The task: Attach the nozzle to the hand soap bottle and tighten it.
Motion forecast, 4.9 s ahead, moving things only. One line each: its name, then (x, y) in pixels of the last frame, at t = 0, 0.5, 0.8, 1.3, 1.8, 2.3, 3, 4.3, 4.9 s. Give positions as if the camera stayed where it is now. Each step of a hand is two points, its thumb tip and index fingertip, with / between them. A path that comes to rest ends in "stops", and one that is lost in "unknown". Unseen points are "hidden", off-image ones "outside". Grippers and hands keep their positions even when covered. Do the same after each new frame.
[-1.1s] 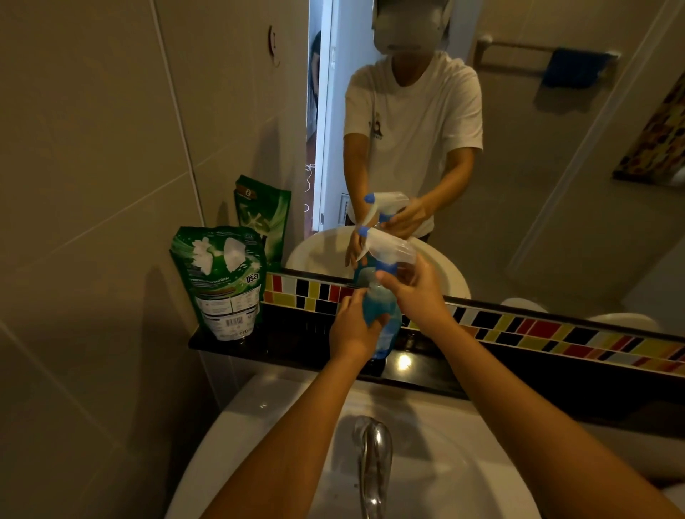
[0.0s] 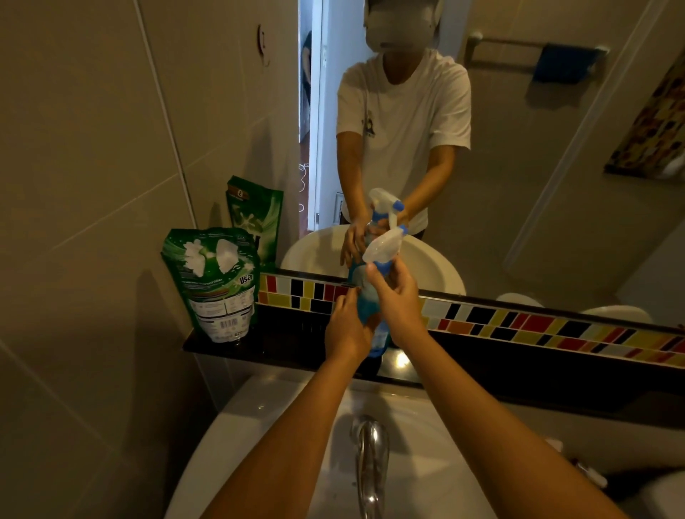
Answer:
left hand: (378, 314)/(360, 291) (377, 312)/(362, 292) (377, 313)/(362, 291) (377, 312)/(361, 290) (378, 316)/(361, 290) (376, 315)/(361, 290) (376, 317)/(361, 291) (368, 315)/(363, 295) (361, 309)/(360, 288)

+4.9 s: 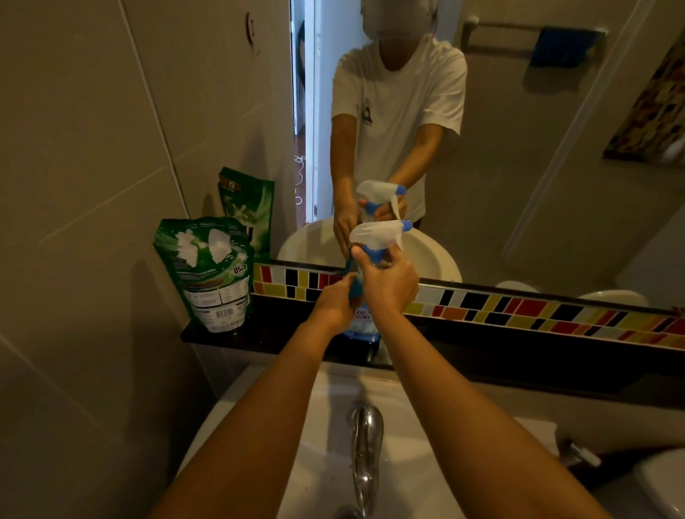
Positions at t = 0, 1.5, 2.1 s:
white and blue spray nozzle: (378, 235) (383, 238) (363, 236)
left hand: (354, 297)/(353, 277) (365, 301)/(358, 285) (349, 300)/(340, 285)
right hand: (357, 245)/(378, 241) (377, 292)/(383, 273) (361, 302)/(367, 281)

